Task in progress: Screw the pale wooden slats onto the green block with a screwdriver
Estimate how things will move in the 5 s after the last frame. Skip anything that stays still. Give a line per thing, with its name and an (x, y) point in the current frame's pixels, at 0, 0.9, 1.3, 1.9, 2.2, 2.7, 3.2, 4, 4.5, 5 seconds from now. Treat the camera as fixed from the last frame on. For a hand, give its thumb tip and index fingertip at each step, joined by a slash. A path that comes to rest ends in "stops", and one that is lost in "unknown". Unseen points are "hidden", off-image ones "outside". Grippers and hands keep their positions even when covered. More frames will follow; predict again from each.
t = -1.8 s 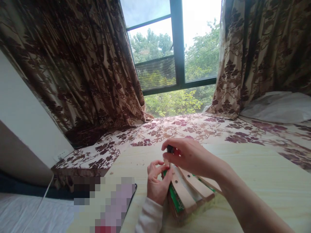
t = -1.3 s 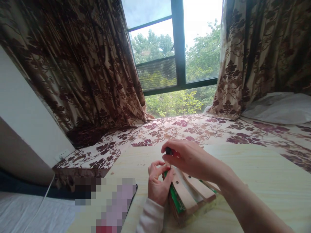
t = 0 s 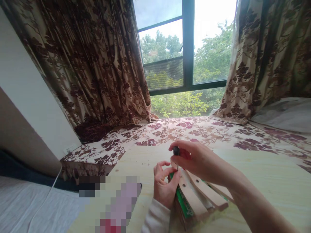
black-handled screwdriver: (176, 155) (177, 149) (180, 151) (176, 151) (178, 150) (178, 153) (175, 153) (179, 151) (178, 156) (174, 161)
green block with pale wooden slats: (199, 197) (196, 197) (197, 196) (196, 195) (197, 196) (197, 197) (197, 196) (198, 195) (199, 191) (201, 188)
right hand: (175, 157)/(175, 157) (174, 151)/(179, 153) (176, 152)/(181, 155) (173, 152)/(179, 156) (175, 151)/(181, 154) (174, 154)/(178, 156) (174, 156)/(179, 158) (176, 151)/(180, 153) (177, 157)/(178, 158) (176, 161)/(176, 161)

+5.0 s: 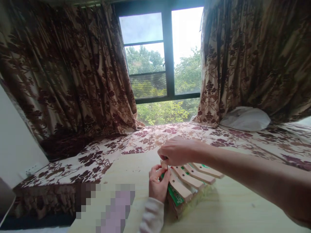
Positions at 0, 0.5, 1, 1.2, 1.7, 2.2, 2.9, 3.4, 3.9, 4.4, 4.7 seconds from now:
black-handled screwdriver: (165, 161) (165, 159) (166, 159) (168, 159) (169, 162) (169, 163) (164, 171) (166, 168) (167, 164) stops
green block with pale wooden slats: (188, 182) (188, 182) (187, 183) (188, 182) (188, 185) (187, 186) (185, 193) (185, 194) (178, 195) (188, 188) (188, 186)
left hand: (169, 170)/(168, 169) (170, 171)/(169, 171) (169, 171)/(169, 171) (170, 172)/(169, 173) (172, 178)/(171, 178) (172, 178)/(171, 179) (172, 179)/(172, 182) (172, 181)/(172, 182) (171, 175)/(172, 181) (172, 178)/(173, 180) (172, 178)/(173, 179)
right hand: (167, 159)/(167, 160) (167, 159)/(165, 158) (167, 158)/(166, 157) (168, 160)/(168, 158) (171, 165)/(167, 161) (170, 165)/(167, 162) (165, 163)/(168, 166) (166, 164)/(170, 167) (168, 163)/(169, 166) (169, 160)/(174, 161) (171, 164)/(169, 166)

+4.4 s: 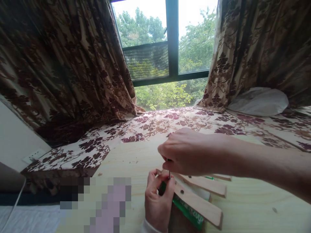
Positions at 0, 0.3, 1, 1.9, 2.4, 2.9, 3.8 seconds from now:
right hand: (169, 164)/(177, 163) (172, 170)/(169, 170) (163, 171)/(163, 164) (169, 171)/(168, 167) (171, 172)/(171, 166) (171, 172)/(170, 166) (169, 170)/(165, 164)

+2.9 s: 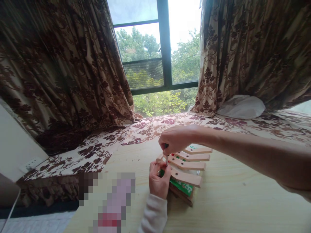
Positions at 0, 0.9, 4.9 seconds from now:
green block with pale wooden slats: (185, 172) (185, 171) (177, 164)
left hand: (170, 166)/(169, 167) (171, 167)/(170, 162) (165, 158)/(160, 155)
right hand: (168, 154)/(167, 152) (166, 153)/(163, 151) (162, 134)/(163, 136)

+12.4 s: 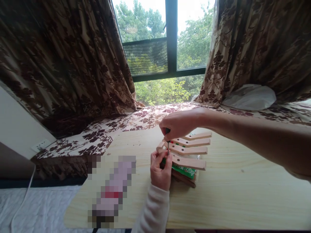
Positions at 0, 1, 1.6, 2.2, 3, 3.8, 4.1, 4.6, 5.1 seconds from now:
black-handled screwdriver: (168, 137) (167, 137) (168, 136) (168, 137) (167, 137) (169, 137) (171, 140) (173, 144) (173, 145)
left hand: (171, 156)/(170, 152) (172, 159)/(170, 152) (173, 159)/(169, 154) (172, 159)/(170, 154) (173, 159)/(170, 154) (171, 158)/(161, 157) (173, 161)/(159, 152) (182, 175)/(172, 158) (183, 176)/(172, 160)
right hand: (167, 139)/(168, 139) (168, 135)/(168, 139) (167, 135)/(169, 138) (167, 137)/(170, 139) (167, 136)/(167, 140) (167, 137)/(170, 138) (169, 140)/(171, 143) (174, 147)/(171, 149) (174, 147)/(172, 149)

